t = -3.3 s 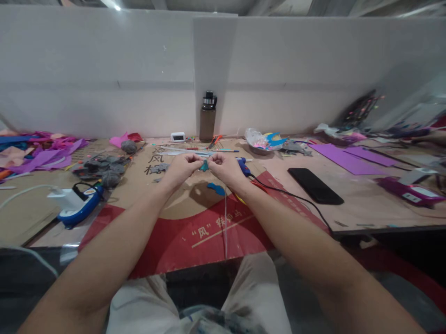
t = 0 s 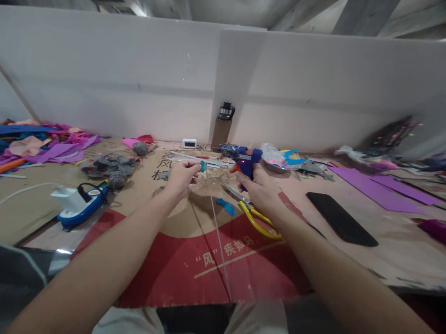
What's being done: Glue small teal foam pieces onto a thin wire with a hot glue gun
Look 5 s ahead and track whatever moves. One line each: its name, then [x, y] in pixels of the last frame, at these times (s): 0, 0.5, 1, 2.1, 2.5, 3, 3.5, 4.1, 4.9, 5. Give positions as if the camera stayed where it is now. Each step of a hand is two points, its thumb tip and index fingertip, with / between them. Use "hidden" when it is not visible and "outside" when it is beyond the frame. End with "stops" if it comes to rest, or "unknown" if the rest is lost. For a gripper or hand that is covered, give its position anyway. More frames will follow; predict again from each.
teal foam flower on a thin wire: [203, 166] [204, 168] [204, 167] [202, 164] [208, 164] [218, 171] [225, 179] [222, 189] [217, 177] [217, 177]
blue hot glue gun: [243, 159] [233, 167] [232, 167] [245, 162] [249, 176] [264, 181] stops
left hand: [203, 166]/[200, 167] [203, 166]/[201, 167] [204, 166]/[201, 167] [201, 163]/[197, 164] [208, 165]/[203, 165] [219, 173]/[213, 174] [224, 174]/[220, 180] [224, 183]/[219, 186] [223, 182]/[216, 181] [224, 182]/[216, 181]
right hand: [237, 172]/[236, 169] [229, 178]/[227, 164] [229, 179]/[226, 164] [239, 171]/[241, 169] [249, 175]/[256, 174] [222, 175]/[228, 176] [229, 177]/[228, 180] [225, 182]/[221, 182] [229, 176]/[230, 186] [228, 175]/[231, 187]

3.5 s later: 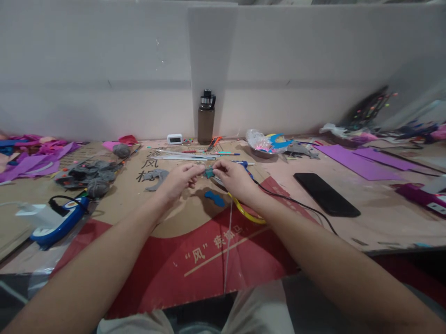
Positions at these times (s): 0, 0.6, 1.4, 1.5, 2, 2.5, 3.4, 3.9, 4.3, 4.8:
teal foam flower on a thin wire: [209, 173] [207, 184] [201, 172] [200, 172] [194, 166] [199, 168] [205, 172] [206, 170] [205, 169] [201, 166]
left hand: [206, 168]/[204, 175] [208, 177]/[204, 181] [207, 176]/[200, 176] [208, 176]/[200, 176] [202, 169]/[195, 169] [206, 171]/[199, 172] [215, 176]/[209, 177] [215, 174]/[209, 177] [215, 171]/[207, 176] [207, 168]/[204, 171]
right hand: [213, 171]/[213, 174] [210, 176]/[206, 176] [212, 169]/[215, 179] [212, 169]/[216, 180] [207, 177]/[214, 173] [213, 166]/[214, 176] [212, 164]/[216, 182] [213, 163]/[217, 181] [211, 163]/[217, 182] [209, 172]/[210, 166]

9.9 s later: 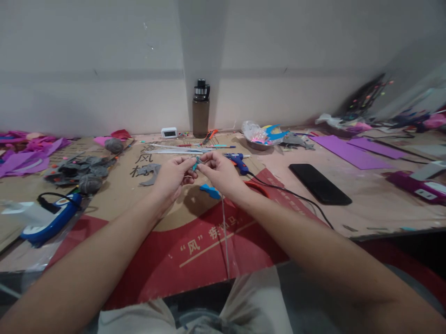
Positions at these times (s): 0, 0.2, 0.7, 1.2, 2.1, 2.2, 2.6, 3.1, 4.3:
teal foam flower on a thin wire: [196, 165] [195, 164] [179, 153] [188, 153] [179, 151] stops
blue hot glue gun: [239, 162] [239, 162] [234, 158] [231, 155] [214, 146] stops
left hand: [199, 159]/[194, 164] [197, 158]/[194, 165] [180, 149]/[178, 155] [185, 153]/[187, 154] [180, 151]/[176, 154] stops
right hand: [198, 165]/[201, 162] [199, 162]/[202, 162] [218, 156]/[220, 162] [232, 165]/[234, 162] unknown

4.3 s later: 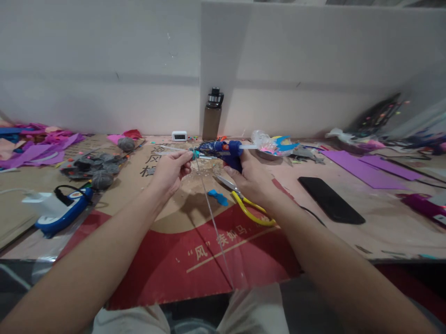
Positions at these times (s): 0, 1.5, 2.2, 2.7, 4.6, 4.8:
teal foam flower on a thin wire: [195, 154] [199, 154] [213, 163] [213, 165] [207, 169] [201, 169]
blue hot glue gun: [227, 152] [243, 165] [256, 170] stops
left hand: [195, 153]/[192, 157] [198, 154]/[195, 154] [213, 165]/[211, 164] [213, 165]/[212, 164] [209, 167]/[201, 170] [204, 166]/[197, 167]
right hand: [226, 166]/[225, 150] [243, 164]/[248, 165] [211, 169]/[219, 157] unknown

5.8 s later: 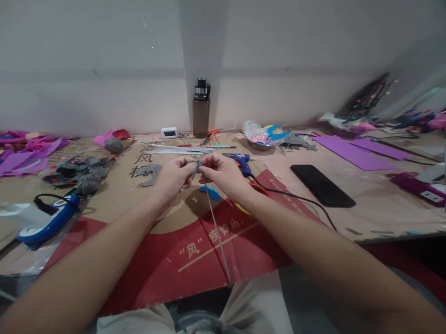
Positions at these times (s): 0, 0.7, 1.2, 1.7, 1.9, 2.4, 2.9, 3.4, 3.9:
right hand: [197, 168]/[202, 165] [198, 166]/[204, 166] [201, 165]/[206, 164] [201, 166]/[205, 160] [200, 167]/[204, 160] [202, 165]/[206, 160] [206, 166]/[208, 159] [202, 167]/[205, 161] [203, 163]/[206, 160]

